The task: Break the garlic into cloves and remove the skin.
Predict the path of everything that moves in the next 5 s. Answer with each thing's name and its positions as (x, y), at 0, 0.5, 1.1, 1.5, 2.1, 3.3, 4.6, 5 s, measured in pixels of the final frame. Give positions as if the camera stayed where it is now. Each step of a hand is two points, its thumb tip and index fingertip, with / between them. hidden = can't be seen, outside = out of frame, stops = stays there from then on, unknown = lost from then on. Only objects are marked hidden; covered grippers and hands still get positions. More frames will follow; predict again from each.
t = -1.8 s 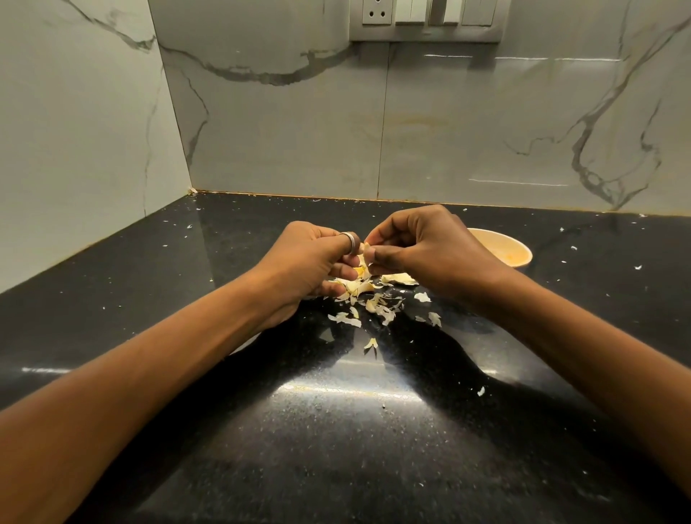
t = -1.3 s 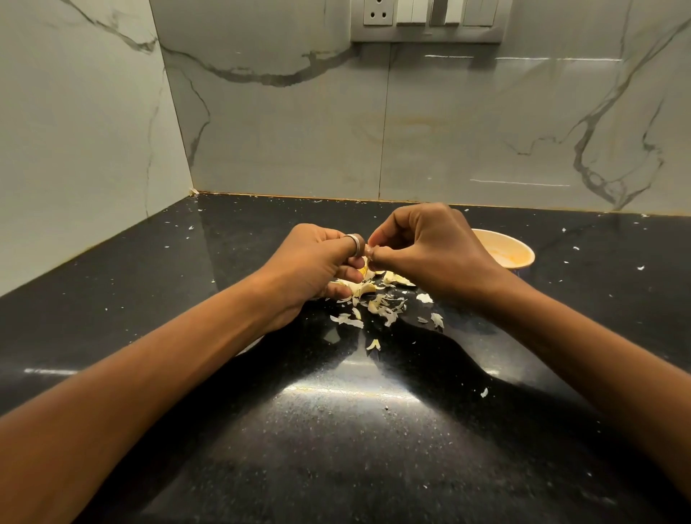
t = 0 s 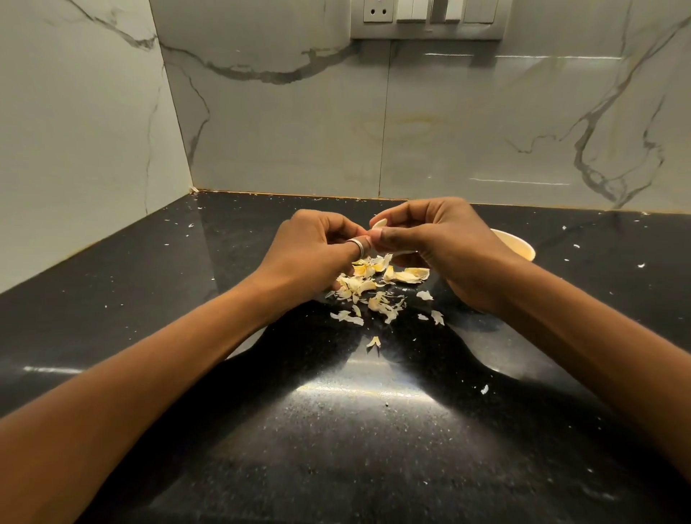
small garlic clove: (378, 227) (376, 227) (368, 246) (369, 243) (374, 232) (373, 253) (367, 242) (367, 240)
right hand: (379, 236)/(373, 231) (375, 234)/(371, 232) (373, 246)/(365, 246) (366, 245)/(367, 246) (374, 240)/(370, 236) (375, 257)/(374, 257) (375, 250)/(372, 244) (377, 240)/(372, 241)

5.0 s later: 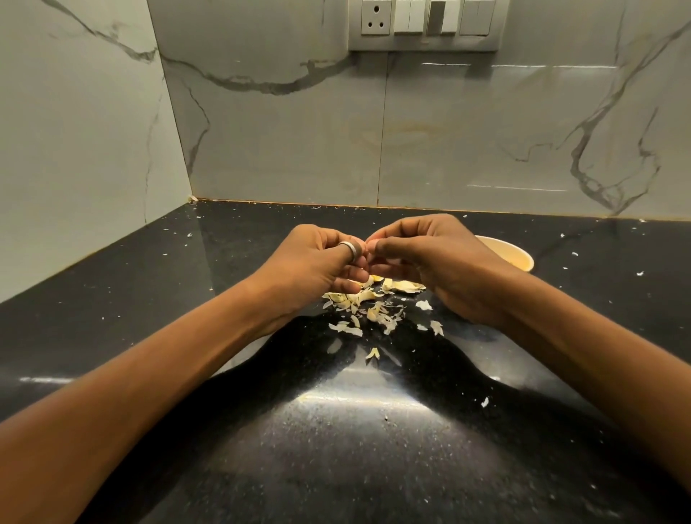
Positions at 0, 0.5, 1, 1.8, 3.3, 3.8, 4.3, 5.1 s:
left hand: (360, 246)/(368, 258) (357, 245)/(360, 248) (364, 249)/(365, 250) (360, 251)/(367, 256) (368, 240)/(366, 246) (363, 242)/(360, 251) (363, 240)/(363, 232) (365, 250)/(360, 240)
right hand: (376, 250)/(370, 251) (386, 239)/(379, 238) (371, 249)/(369, 248) (374, 247)/(367, 242) (379, 243)/(369, 240) (371, 248)/(364, 242) (374, 251)/(366, 240) (364, 253)/(364, 250)

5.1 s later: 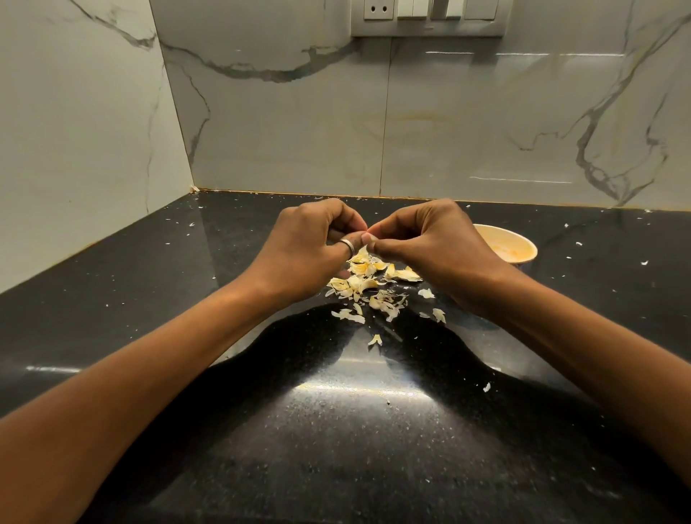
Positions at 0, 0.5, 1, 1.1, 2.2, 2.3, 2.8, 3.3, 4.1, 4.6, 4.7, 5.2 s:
small garlic clove: (369, 239) (369, 246) (368, 245) (368, 243) (373, 221) (377, 217) (371, 223) (376, 224) (376, 231) (370, 238) stops
left hand: (367, 238)/(363, 229) (366, 244)/(364, 234) (364, 243)/(362, 237) (365, 244)/(364, 236) (371, 246)/(369, 243) (374, 247)/(367, 248) (359, 219)/(364, 221) (365, 235)/(368, 237) (372, 234)/(372, 237) (366, 238)/(365, 240) (366, 239)/(365, 241) (359, 229)/(354, 233)
right hand: (366, 241)/(367, 238) (366, 248)/(366, 243) (368, 243)/(366, 241) (368, 244)/(366, 242) (381, 226)/(380, 223) (385, 222)/(385, 220) (379, 233)/(374, 218) (379, 237)/(375, 220) (383, 231)/(377, 226) (370, 241)/(366, 234) (373, 244)/(368, 235) (377, 244)/(367, 234)

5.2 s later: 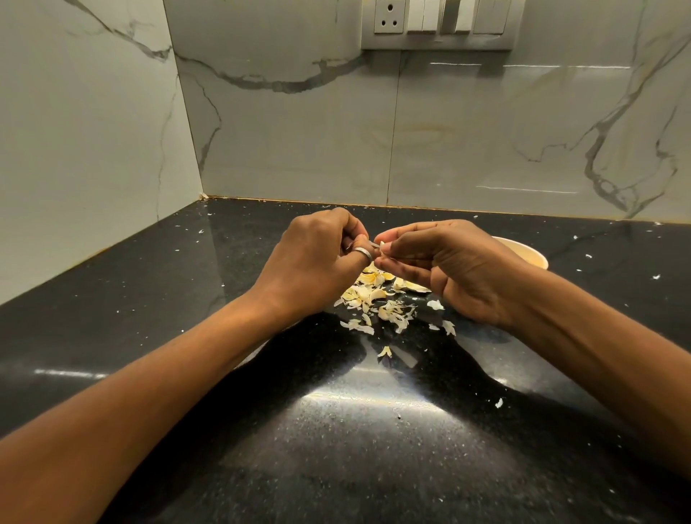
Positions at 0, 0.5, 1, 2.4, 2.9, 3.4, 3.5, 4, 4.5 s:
left hand: (368, 239)/(364, 243) (367, 242)/(368, 239) (382, 253)/(380, 252) (372, 251)/(372, 258) (380, 244)/(375, 252) (381, 246)/(375, 252) (381, 247)/(375, 253) (380, 247)/(375, 252) (384, 245)/(378, 248)
right hand: (387, 254)/(377, 244) (394, 257)/(379, 245) (395, 261)/(386, 258) (379, 257)/(378, 251) (380, 255)/(378, 247) (383, 255)/(378, 244) (382, 257)/(378, 245) (381, 259)/(376, 248) (384, 252)/(379, 242)

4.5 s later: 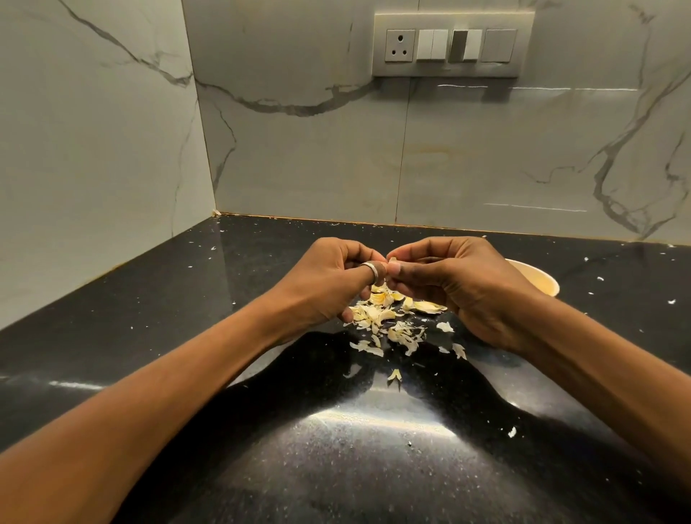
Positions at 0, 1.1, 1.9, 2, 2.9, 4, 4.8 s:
small garlic clove: (392, 261) (391, 274) (388, 273) (388, 272) (388, 286) (392, 274) (389, 279)
left hand: (394, 266)/(389, 270) (394, 277)/(390, 284) (383, 272)/(383, 274) (384, 272)/(383, 272) (378, 276)/(384, 284) (361, 263)/(372, 261) (383, 271)/(386, 276)
right hand: (394, 274)/(389, 263) (392, 286)/(390, 274) (394, 284)/(384, 274) (397, 283)/(386, 272) (388, 291)/(378, 258) (394, 281)/(387, 271) (386, 287)/(391, 277)

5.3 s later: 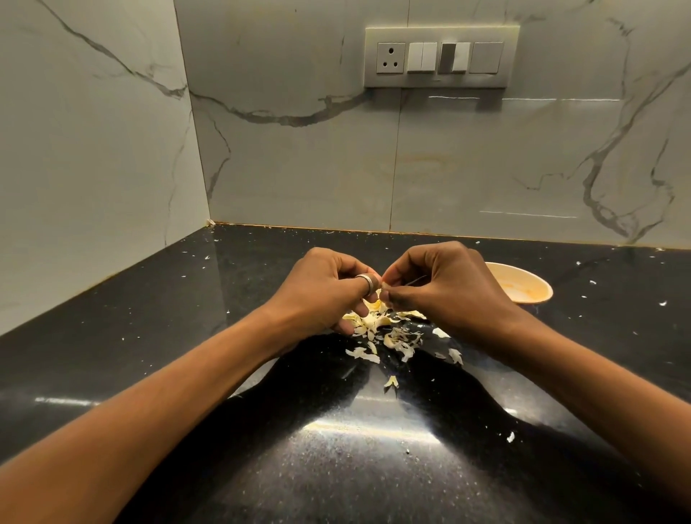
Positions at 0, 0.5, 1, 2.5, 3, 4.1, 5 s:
small garlic clove: (384, 288) (382, 284) (384, 282) (388, 277) (396, 266) (383, 281) (382, 279)
right hand: (382, 295)/(386, 285) (383, 292)/(384, 283) (385, 296)/(386, 280) (390, 289)/(386, 277) (399, 272)/(396, 266) (391, 283)/(388, 280) (391, 285)/(385, 277)

